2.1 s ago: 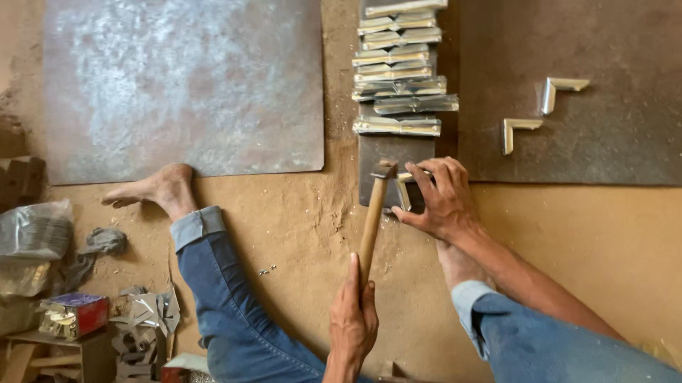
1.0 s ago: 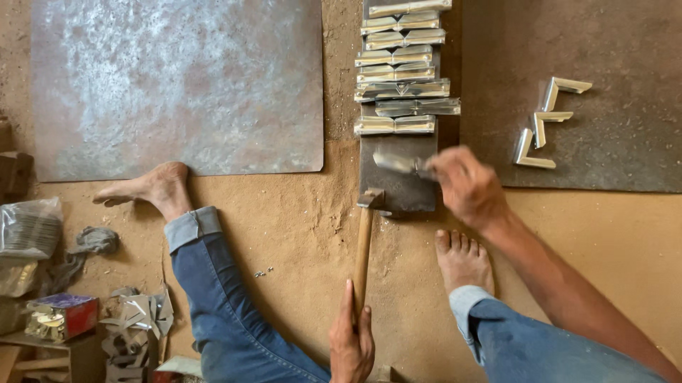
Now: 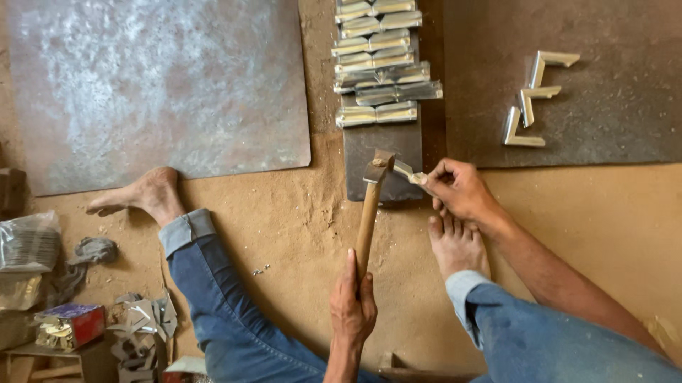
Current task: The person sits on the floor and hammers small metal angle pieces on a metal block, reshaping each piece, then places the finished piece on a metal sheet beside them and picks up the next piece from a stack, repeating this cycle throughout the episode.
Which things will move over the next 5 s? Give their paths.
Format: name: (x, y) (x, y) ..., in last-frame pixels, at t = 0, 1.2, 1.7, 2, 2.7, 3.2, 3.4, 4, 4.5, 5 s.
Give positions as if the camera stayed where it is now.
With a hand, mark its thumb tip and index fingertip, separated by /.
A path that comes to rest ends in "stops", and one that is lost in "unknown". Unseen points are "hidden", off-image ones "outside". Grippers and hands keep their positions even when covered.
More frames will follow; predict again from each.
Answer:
wooden-handled hammer: (368, 221) (362, 222) (387, 230) (366, 282) (358, 301) (358, 301) (358, 301) (367, 308) (361, 257) (361, 229)
shiny metal angle piece: (416, 178) (413, 182) (418, 178) (420, 187) (411, 269) (404, 247) (397, 224) (395, 196) (400, 181) (397, 180)
left hand: (366, 275)/(348, 250) (358, 284)/(342, 256) (374, 284)/(362, 254) (368, 343)/(352, 315) (409, 281)/(394, 267) (401, 259)/(387, 230) (395, 236)/(368, 205) (381, 326)/(360, 299) (363, 322)/(341, 291) (363, 290)/(344, 261)
right hand: (422, 181)/(427, 185) (432, 193)/(422, 179) (425, 191)/(425, 177) (437, 194)/(431, 185) (414, 251)/(436, 259) (412, 231)/(416, 242) (399, 263)/(387, 196) (383, 222)/(393, 175) (387, 210)/(406, 151) (383, 204)/(401, 156)

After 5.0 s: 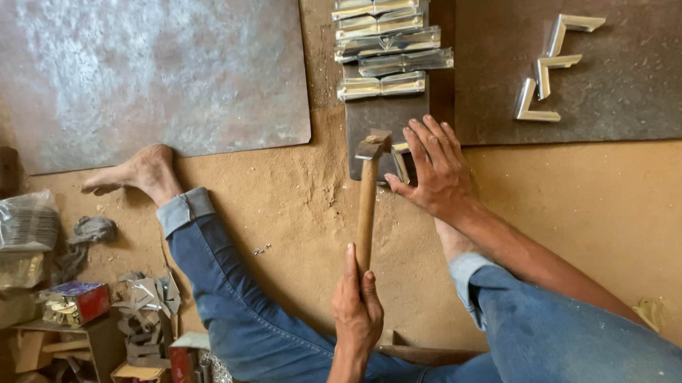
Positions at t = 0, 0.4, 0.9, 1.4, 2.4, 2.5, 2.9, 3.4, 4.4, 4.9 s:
wooden-handled hammer: (367, 211) (356, 219) (360, 217) (359, 216) (367, 220) (380, 214) (371, 212) (364, 211) (385, 215) (370, 232)
shiny metal angle piece: (402, 156) (505, 61) (522, 30) stops
shiny metal angle piece: hidden (381, 84) (379, 97) (386, 99) (415, 161) (414, 160) (422, 159) stops
left hand: (365, 269)/(346, 241) (358, 269)/(341, 243) (362, 269)/(345, 242) (361, 269)/(343, 243) (363, 270)/(346, 244) (370, 271)/(355, 243) (364, 263)/(349, 238) (361, 256)/(346, 232) (376, 276)/(360, 247) (367, 282)/(350, 260)
right hand: (387, 182)/(406, 131) (468, 93)/(491, 66) (396, 87)/(399, 88) (405, 86)/(403, 89) (433, 164)/(432, 163) (431, 166)/(431, 162) (429, 163)/(434, 167) (429, 157)/(432, 165) (439, 179)/(431, 165) (434, 179)/(435, 163)

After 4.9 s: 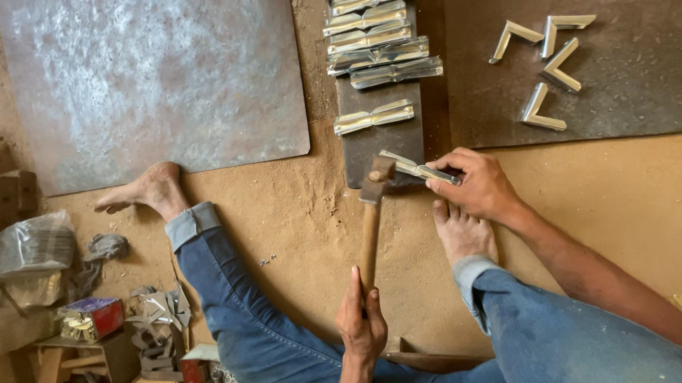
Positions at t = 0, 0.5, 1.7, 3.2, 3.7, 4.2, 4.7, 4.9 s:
wooden-handled hammer: (370, 239) (364, 242) (371, 291) (346, 272) (346, 272) (356, 285) (373, 222) (348, 229)
shiny metal angle piece: (419, 169) (422, 167) (416, 187) (438, 279) (406, 194) (402, 168) (406, 164) (455, 129)
left hand: (371, 289)/(353, 268) (368, 283)/(351, 263) (383, 336)/(362, 306) (444, 300)/(415, 281) (401, 192)/(417, 192) (368, 309)/(352, 283) (375, 282)/(359, 250) (356, 280)/(339, 250)
right hand: (433, 184)/(433, 168) (436, 176)/(431, 176) (433, 195)/(420, 190) (434, 245)/(445, 265) (403, 227)/(392, 163) (398, 207)/(403, 151) (399, 195)/(410, 141) (430, 156)/(465, 99)

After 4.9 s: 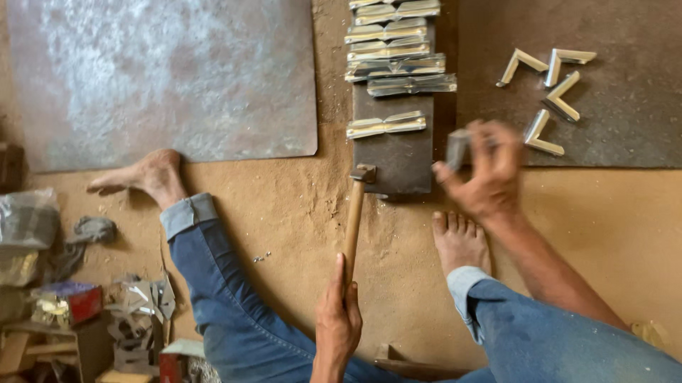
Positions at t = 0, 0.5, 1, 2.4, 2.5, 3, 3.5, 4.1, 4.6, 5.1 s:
wooden-handled hammer: (352, 232) (356, 245) (374, 226) (365, 227) (354, 233) (365, 238) (367, 223) (383, 228) (362, 283) (360, 338)
shiny metal angle piece: (460, 146) (547, 81) stops
shiny metal angle piece: (386, 126) (389, 140) (415, 173) (415, 176) (412, 181) (419, 172) (419, 178) (418, 177) (423, 180) (411, 247)
left hand: (353, 284)/(338, 252) (360, 295)/(342, 269) (366, 279)/(349, 250) (361, 272)/(347, 249) (354, 278)/(339, 256) (360, 297)/(342, 271) (360, 277)/(345, 249) (370, 278)/(356, 252) (361, 333)/(348, 309) (403, 257)/(384, 240)
right hand: (435, 168)/(474, 118) (402, 133)/(403, 127) (429, 175)/(435, 183) (425, 179)/(435, 177) (426, 185)/(436, 177) (432, 184)/(425, 170) (438, 193)/(430, 179) (431, 189)/(428, 181) (442, 192)/(437, 177) (426, 225)/(435, 235)

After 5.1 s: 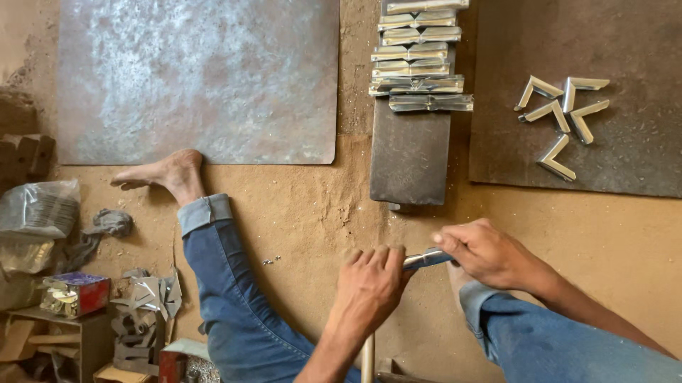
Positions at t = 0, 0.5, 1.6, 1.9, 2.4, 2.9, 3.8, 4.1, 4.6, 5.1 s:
wooden-handled hammer: (369, 346) (369, 346) (398, 235) (371, 226) (372, 234) (395, 242) (393, 225) (401, 228) (390, 236) (417, 230)
shiny metal angle piece: (423, 259) (404, 210) (426, 183) (474, 154) (544, 108) stops
shiny metal angle piece: (430, 102) (430, 102) (430, 102) (430, 102) (430, 98) (435, 190) (436, 192) (430, 193) (419, 193) (441, 194)
left hand: (415, 268)/(398, 250) (411, 228)/(418, 226) (384, 301)/(370, 268) (363, 287)/(348, 257) (369, 292)/(351, 263) (374, 307)/(360, 278) (370, 287)/(360, 261) (374, 291)/(365, 266) (364, 304)/(351, 280) (373, 298)/(365, 271)
right hand: (440, 238)/(447, 249) (419, 246)/(419, 191) (405, 211)/(434, 159) (450, 174)/(492, 135) (443, 94)/(450, 94) (453, 199)/(451, 192) (442, 192)/(445, 198) (444, 204)/(451, 205) (437, 183)/(430, 177) (455, 213)/(446, 195)

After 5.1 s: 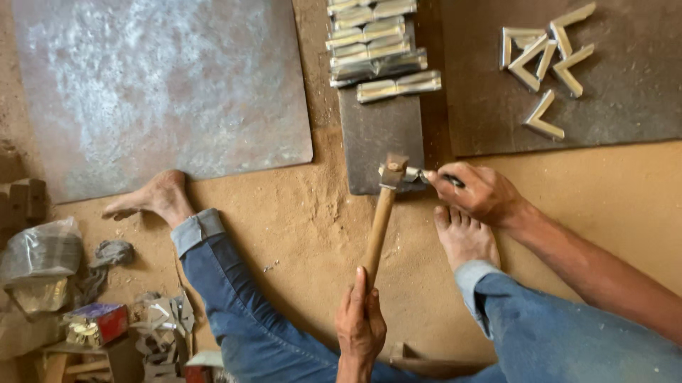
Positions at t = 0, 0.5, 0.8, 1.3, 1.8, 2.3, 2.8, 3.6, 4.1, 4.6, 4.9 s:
wooden-handled hammer: (378, 232) (369, 231) (367, 226) (387, 234) (307, 350) stops
shiny metal angle piece: (422, 174) (424, 174) (422, 174) (418, 176) (428, 189) (440, 186) (423, 235) (440, 246) (434, 239) (400, 183) (407, 187)
left hand: (372, 289)/(359, 264) (368, 288)/(352, 266) (369, 284)/(352, 262) (380, 304)/(363, 279) (402, 324)/(386, 295) (404, 281)/(381, 246) (410, 243)/(398, 216) (445, 262)/(417, 258) (449, 257)/(423, 248) (404, 185)/(411, 188) (394, 210)/(396, 197)
right hand: (443, 190)/(429, 174) (437, 188)/(435, 171) (437, 186)/(432, 176) (434, 194)/(429, 174) (459, 197)/(444, 190) (472, 196)/(457, 189) (444, 214)/(448, 226) (438, 220)/(455, 226) (429, 199)/(447, 233) (401, 224)/(390, 162) (406, 215)/(394, 167)

